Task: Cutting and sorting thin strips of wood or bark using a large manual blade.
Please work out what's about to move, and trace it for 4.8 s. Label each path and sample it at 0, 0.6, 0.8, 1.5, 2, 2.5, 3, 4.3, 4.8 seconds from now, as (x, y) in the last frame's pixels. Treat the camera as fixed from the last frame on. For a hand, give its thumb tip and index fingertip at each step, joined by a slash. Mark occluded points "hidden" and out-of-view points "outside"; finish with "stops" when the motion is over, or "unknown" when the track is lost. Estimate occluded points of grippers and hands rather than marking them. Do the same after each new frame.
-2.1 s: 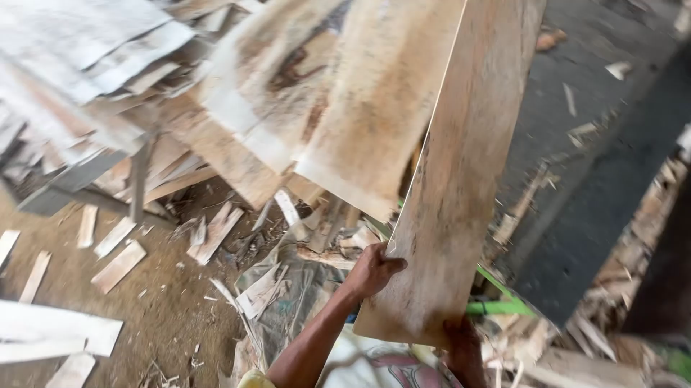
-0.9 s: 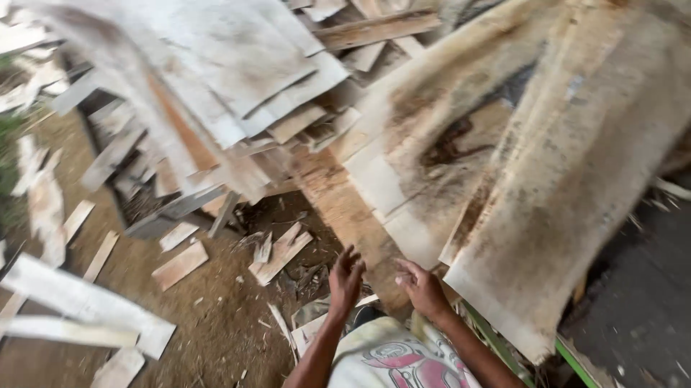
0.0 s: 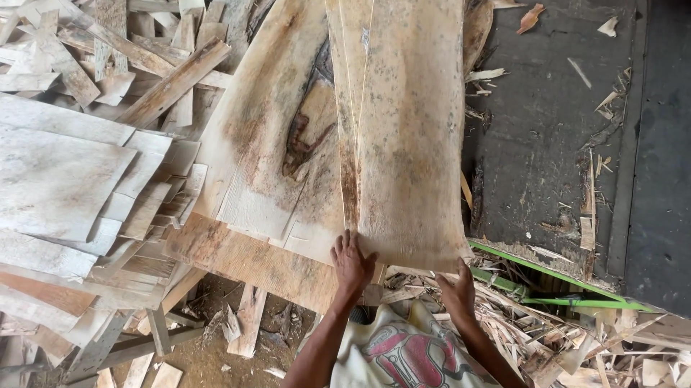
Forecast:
wide mottled veneer sheet: (412, 124) (409, 128) (413, 122) (302, 135) (290, 130) (299, 123) (294, 119) (313, 114) (313, 114)
narrow veneer strip with brown spots: hidden hidden hidden (385, 136) (381, 128) (389, 124) (384, 123) (473, 175) (572, 178)
left hand: (376, 254)/(354, 231) (385, 267)/(361, 227) (391, 266)/(363, 225) (331, 243)/(333, 252) (348, 266)/(360, 270) (348, 167)/(345, 153) (349, 150)/(345, 141) (446, 291)/(423, 264) (512, 312)/(504, 304)
right hand: (437, 273)/(461, 256) (471, 256)/(487, 249) (471, 246)/(479, 250) (290, 284)/(292, 251) (417, 209)/(437, 195) (410, 185)/(430, 176) (400, 171)/(400, 176) (479, 273)/(499, 262) (564, 291)/(592, 285)

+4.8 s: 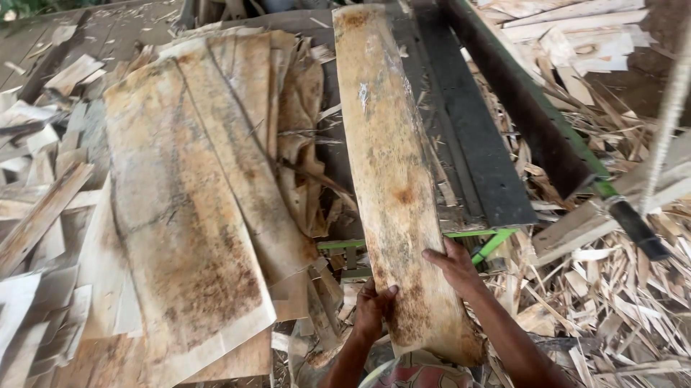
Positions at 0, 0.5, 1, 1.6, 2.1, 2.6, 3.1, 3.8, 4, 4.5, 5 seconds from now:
narrow veneer strip with brown spots: (389, 167) (438, 184) (456, 169) (466, 150) (463, 139) (460, 127) (457, 126) (438, 142) (439, 139) (443, 135) (446, 135)
long green lever blade with black handle: (531, 108) (531, 108) (532, 119) (537, 103) (531, 110) (517, 118) (511, 128) (515, 116) (514, 110) (520, 107) (519, 107)
braided beige rope: (667, 124) (667, 124) (667, 124) (665, 36) (581, 102) (513, 168) (541, 216) (532, 164) (527, 149) (543, 129) (564, 122)
left hand: (395, 288)/(391, 284) (441, 302)/(440, 289) (457, 295)/(444, 270) (471, 260)/(455, 241) (469, 249)/(470, 249) (460, 219)/(455, 211) (461, 207)/(454, 197) (432, 240)/(430, 231) (434, 241)/(429, 232) (437, 233)/(426, 220) (464, 245)/(451, 221)
right hand: (425, 251)/(446, 236) (469, 256)/(483, 244) (607, 245)/(579, 240) (596, 246)/(593, 228) (574, 251)/(579, 225) (558, 263)/(564, 245) (549, 264)/(556, 248) (557, 247)/(559, 237) (560, 247)/(561, 235) (565, 244)/(569, 238) (566, 238)/(568, 229)

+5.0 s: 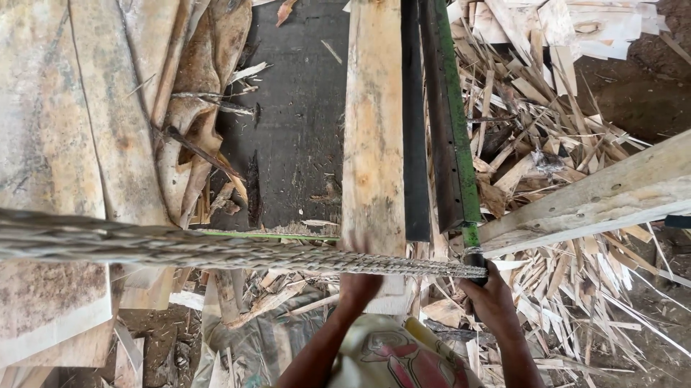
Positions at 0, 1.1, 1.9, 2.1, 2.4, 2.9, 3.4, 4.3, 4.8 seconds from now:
narrow veneer strip with brown spots: (374, 135) (394, 142) (403, 136) (405, 135) (409, 121) (410, 126) (406, 127) (331, 200) (196, 175)
long green lever blade with black handle: (450, 119) (458, 115) (452, 126) (459, 127) (460, 127) (460, 133) (455, 138) (434, 122) (434, 122)
braided beige rope: (254, 254) (266, 248) (285, 289) (309, 276) (326, 274) (419, 255) (399, 279) (85, 165) (85, 165)
left hand: (369, 259)/(358, 233) (384, 273)/(381, 261) (395, 252)/(386, 222) (393, 235)/(381, 208) (397, 208)/(391, 184) (396, 201)/(389, 179) (390, 215)/(388, 193) (312, 324)/(314, 304) (241, 360)/(236, 337)
right hand: (458, 277)/(469, 265) (473, 279)/(482, 256) (459, 280)/(469, 267) (469, 278)/(480, 260) (466, 274)/(481, 256) (468, 275)/(480, 260) (464, 285)/(476, 272) (469, 292)/(460, 281) (303, 333)/(298, 317)

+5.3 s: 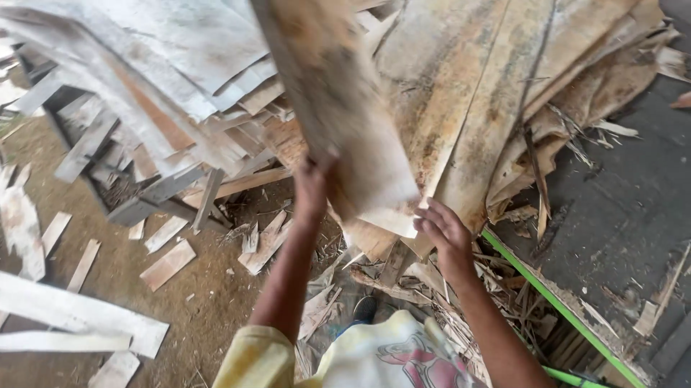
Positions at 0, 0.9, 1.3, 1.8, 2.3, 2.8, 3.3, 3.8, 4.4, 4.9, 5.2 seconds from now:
wide mottled veneer sheet: (443, 81) (408, 91) (442, 131) (459, 171) (591, 239) outside (667, 272) outside outside outside outside
narrow veneer strip with brown spots: (329, 81) outside outside outside hidden hidden hidden hidden hidden hidden hidden
left hand: (333, 154)/(316, 147) (296, 180)/(291, 172) (317, 233)/(319, 229) (350, 280)/(338, 278) (475, 323)/(472, 322) (539, 320)/(555, 321) (521, 334)/(521, 333) (548, 381)/(540, 371) (522, 387)/(512, 370) outside outside
right hand: (423, 226)/(424, 205) (395, 208)/(423, 205) (450, 267)/(469, 263) (490, 315)/(500, 301) outside (600, 379)/(622, 371) outside outside outside outside outside

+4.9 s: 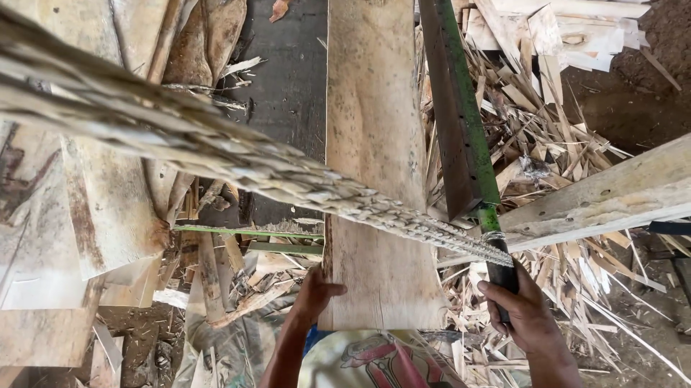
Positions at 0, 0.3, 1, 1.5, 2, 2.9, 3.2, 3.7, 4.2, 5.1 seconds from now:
wide mottled veneer sheet: (376, 151) (377, 152) (378, 121) (386, 126) (383, 124) (333, 130) (332, 137) (331, 140) (325, 137) (345, 159)
long green lever blade with black handle: (458, 108) (453, 118) (454, 118) (460, 127) (439, 137) (425, 127) stops
braided beige rope: (275, 172) (271, 232) (280, 206) (304, 287) (310, 323) (218, 143) stops
left hand: (346, 289)/(341, 266) (351, 280)/(348, 268) (350, 222)/(346, 206) (354, 209)/(346, 197) (349, 213)/(341, 202) (307, 249)/(311, 246) (306, 254)/(312, 255) (304, 248)/(305, 242) (308, 250)/(302, 230) (312, 293)/(304, 278)
right hand: (482, 288)/(487, 267) (471, 293)/(481, 268) (470, 277)/(487, 247) (482, 283)/(496, 254) (445, 293)/(459, 276) (399, 289)/(401, 283) (403, 299)/(399, 300) (409, 323)/(418, 315) (375, 288)/(390, 264) (423, 312)/(402, 310)

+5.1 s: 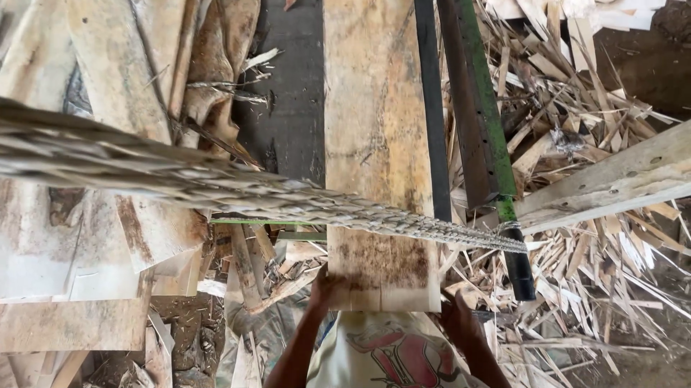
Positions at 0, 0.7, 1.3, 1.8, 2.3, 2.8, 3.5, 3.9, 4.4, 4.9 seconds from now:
wide mottled veneer sheet: (378, 140) (377, 140) (214, 185) outside outside outside outside outside hidden hidden
narrow veneer strip with dark-streaked edge: (124, 92) (124, 92) (124, 92) (124, 92) (124, 92) (130, 127) (148, 138) (202, 139) (377, 116) (400, 135)
left hand: (345, 276)/(335, 262) (340, 259)/(342, 254) (284, 302)/(277, 287) (10, 368)/(29, 347) (113, 323)/(106, 316) (188, 277)/(156, 259) (170, 247)/(170, 235) (257, 226)/(239, 189) (411, 223)/(389, 186) (381, 268)/(380, 256)
right hand: (457, 292)/(434, 291) (421, 278)/(428, 271) (377, 281)/(365, 264) (144, 222)/(149, 208) (160, 277)/(146, 249) (220, 282)/(215, 241) (248, 265)/(214, 246) (302, 293)/(296, 264) (380, 291)/(380, 284) (390, 301)/(383, 297)

